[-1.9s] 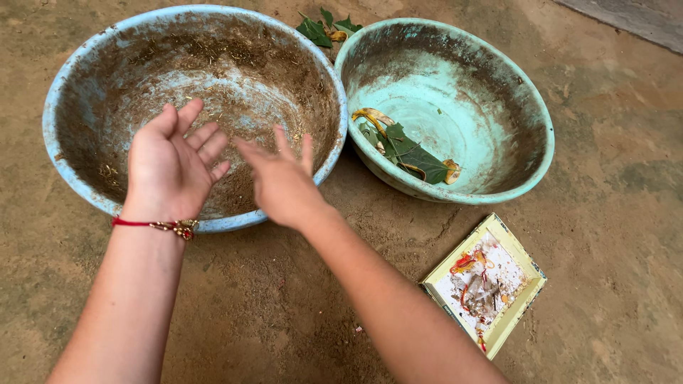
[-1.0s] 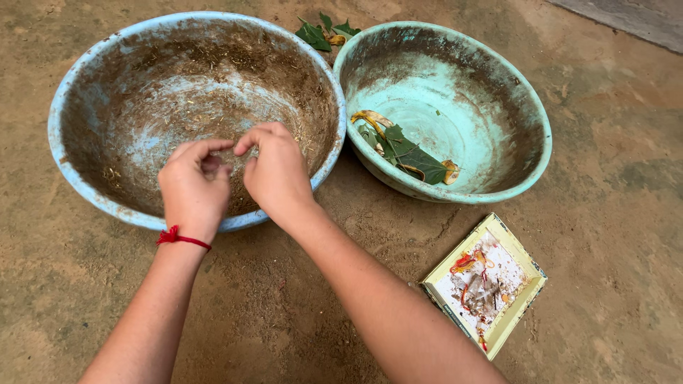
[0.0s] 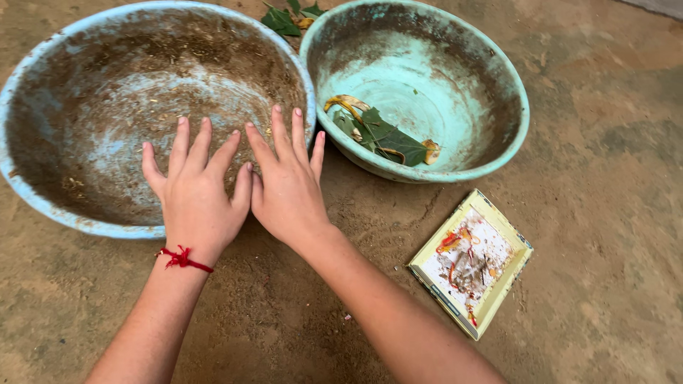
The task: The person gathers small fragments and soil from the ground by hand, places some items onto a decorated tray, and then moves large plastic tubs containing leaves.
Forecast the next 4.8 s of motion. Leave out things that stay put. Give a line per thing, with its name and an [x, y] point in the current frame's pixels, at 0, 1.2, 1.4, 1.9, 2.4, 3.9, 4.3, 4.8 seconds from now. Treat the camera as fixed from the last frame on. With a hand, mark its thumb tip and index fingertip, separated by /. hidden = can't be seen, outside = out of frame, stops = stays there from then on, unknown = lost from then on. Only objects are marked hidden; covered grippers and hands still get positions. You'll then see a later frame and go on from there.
left hand: [246, 169]/[237, 136] [356, 238]/[358, 211] [356, 246]/[357, 220] [353, 257]/[347, 229] [332, 263]/[315, 228] [306, 280]/[319, 266] [320, 272]/[319, 262] [324, 289]/[325, 283]
right hand: [255, 174]/[250, 125] [366, 238]/[367, 206] [365, 244]/[365, 215] [363, 257]/[362, 233] [384, 263]/[391, 244] [346, 291]/[339, 274] [362, 279]/[347, 263] [370, 285]/[356, 275]

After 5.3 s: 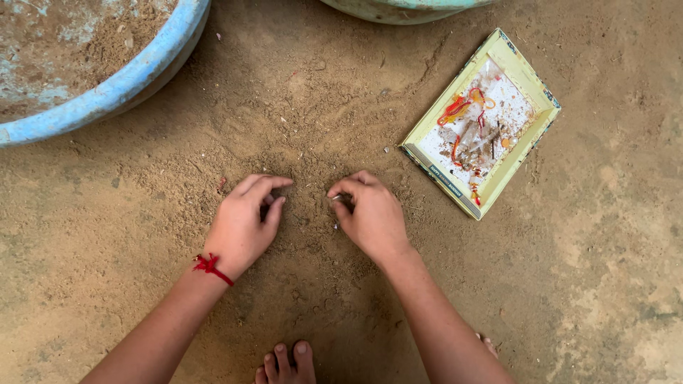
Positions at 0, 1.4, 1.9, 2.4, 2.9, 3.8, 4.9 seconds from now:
small metal ring: [337, 197] [293, 212] [294, 216] [290, 210] [286, 204] hidden hidden
left hand: [282, 201]/[289, 187] [282, 186]/[313, 186] [285, 191]/[316, 192] [278, 185]/[309, 184] [268, 178]/[304, 179] [288, 187]/[298, 161] [274, 167]/[306, 164]
right hand: [333, 207]/[329, 196] [365, 202]/[360, 189] [352, 201]/[343, 189] [342, 186]/[329, 177] [329, 178]/[316, 171] [343, 204]/[339, 199] [322, 199]/[314, 189]

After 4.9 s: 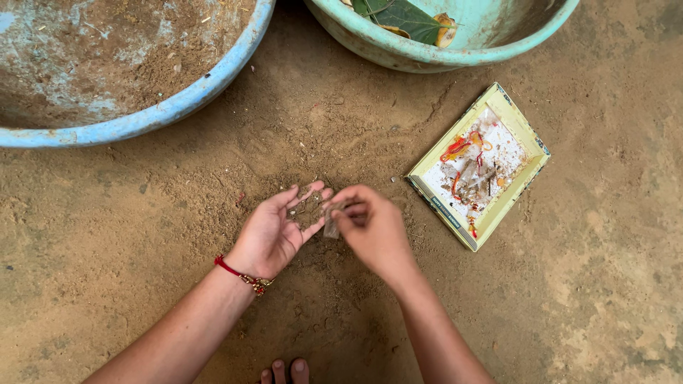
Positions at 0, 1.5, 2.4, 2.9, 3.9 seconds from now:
small metal ring: hidden [330, 193] [362, 185] [457, 185] hidden
dusty silver foil strip: [332, 222] [336, 219] [363, 205] [438, 197] [478, 182]
left hand: [293, 187]/[321, 187] [323, 199]/[326, 188] [353, 191]/[358, 182] [449, 185]/[450, 185] [402, 190]/[402, 169]
right hand: [335, 218]/[328, 209] [336, 205]/[334, 194] [370, 197]/[367, 176] [460, 197]/[461, 185] [402, 207]/[393, 184]

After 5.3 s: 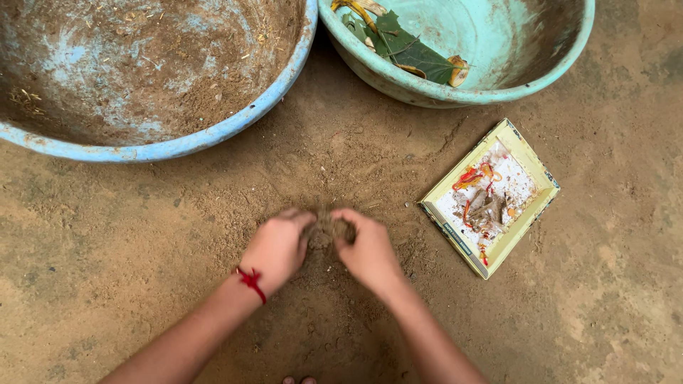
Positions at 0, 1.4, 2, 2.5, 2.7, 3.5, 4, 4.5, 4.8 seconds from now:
handful of brown soil: hidden hidden hidden [317, 234] [314, 206] [157, 47] hidden hidden hidden
left hand: [299, 232]/[314, 221] [283, 226]/[302, 195] [309, 273]/[297, 218] [293, 248]/[306, 216] [286, 218]/[300, 198] [159, 84]/[127, 44] [123, 27]/[122, 11] [109, 50]/[122, 33] [136, 89]/[142, 90]
right hand: [338, 246]/[325, 229] [349, 229]/[334, 202] [335, 248]/[328, 208] [319, 256]/[316, 213] [314, 236]/[313, 197] [172, 84]/[183, 25] [158, 25]/[140, 15] [153, 34]/[143, 22] [187, 85]/[148, 58]

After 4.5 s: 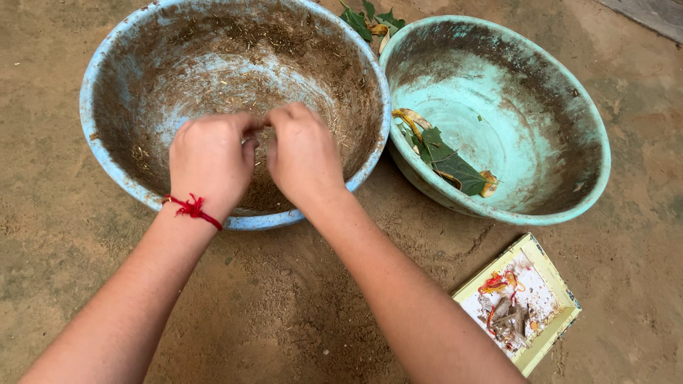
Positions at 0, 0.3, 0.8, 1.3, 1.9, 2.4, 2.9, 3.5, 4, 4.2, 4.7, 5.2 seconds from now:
handful of brown soil: hidden hidden hidden hidden hidden hidden hidden [356, 321] [359, 319] [361, 302] [327, 165] hidden
left hand: [245, 139]/[257, 129] [248, 164]/[251, 165] [324, 247]/[326, 225] [344, 300]/[326, 240] [342, 366]/[339, 291] [319, 328]/[311, 283] [335, 336]/[336, 312] [351, 355]/[352, 287] [333, 334]/[343, 302] [338, 309]/[352, 297] [314, 185]/[318, 160] [266, 138]/[272, 121]
right hand: [279, 133]/[275, 125] [289, 168]/[267, 146] [338, 237]/[335, 214] [350, 292]/[356, 253] [384, 380]/[396, 303] [376, 366]/[400, 312] [367, 356]/[371, 322] [369, 325]/[357, 300] [363, 339]/[360, 301] [363, 323]/[357, 300] [333, 183]/[338, 161] [298, 127]/[292, 113]

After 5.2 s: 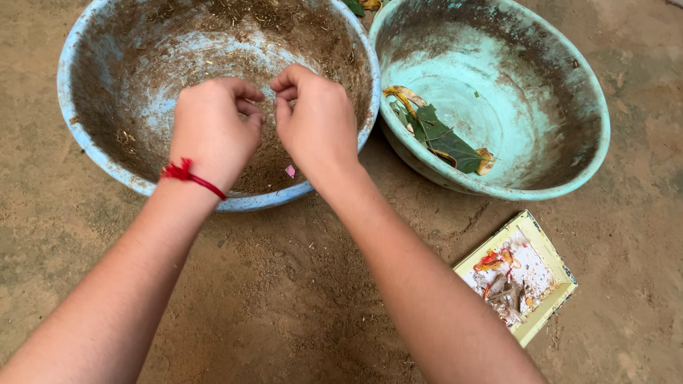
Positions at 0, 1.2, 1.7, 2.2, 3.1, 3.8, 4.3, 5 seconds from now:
small tan wrapper scrap: hidden hidden hidden hidden [374, 213] [376, 226] [387, 223] [368, 219]
left hand: [253, 118]/[258, 100] [339, 239]/[326, 202] [352, 234]/[353, 203] [315, 222]/[316, 198] [365, 219]/[366, 212] [358, 241]/[362, 238] [369, 248]/[392, 224] [356, 225]/[357, 220]
right hand: [284, 105]/[278, 90] [400, 250]/[410, 226] [366, 225]/[363, 199] [412, 236]/[409, 219] [391, 230]/[395, 204] [385, 252]/[386, 225] [386, 238]/[380, 239] [375, 250]/[395, 212]

